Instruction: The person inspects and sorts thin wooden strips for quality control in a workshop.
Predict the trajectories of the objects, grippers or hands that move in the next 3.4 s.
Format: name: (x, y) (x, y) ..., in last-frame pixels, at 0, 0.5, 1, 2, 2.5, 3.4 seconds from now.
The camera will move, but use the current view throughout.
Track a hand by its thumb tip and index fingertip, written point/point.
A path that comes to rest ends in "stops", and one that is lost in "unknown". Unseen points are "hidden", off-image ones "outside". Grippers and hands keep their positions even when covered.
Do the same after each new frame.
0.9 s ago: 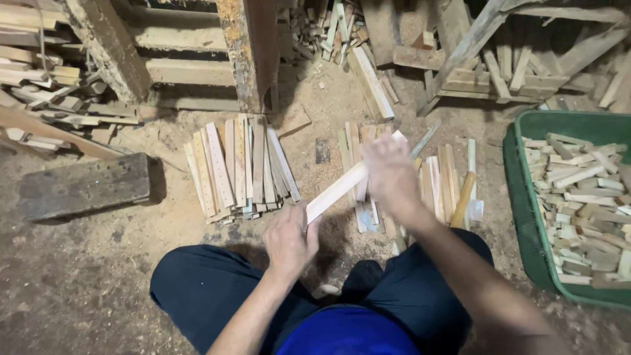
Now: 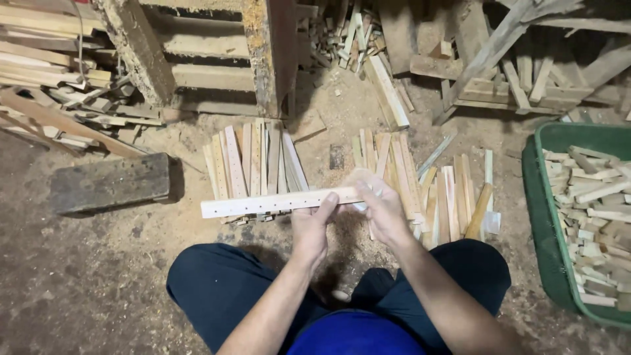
pale wooden strip with drilled holes: (284, 202) (359, 228) (358, 219) (368, 188) (373, 190) (362, 184)
left hand: (334, 197)/(328, 192) (343, 259)/(353, 257) (352, 247)/(357, 240) (346, 234)/(334, 230) (350, 238)/(346, 231) (326, 225)/(334, 201)
right hand: (354, 178)/(355, 172) (425, 148)/(423, 131) (392, 164)/(387, 155) (365, 200)/(353, 192) (392, 166)/(389, 151) (384, 171)/(368, 164)

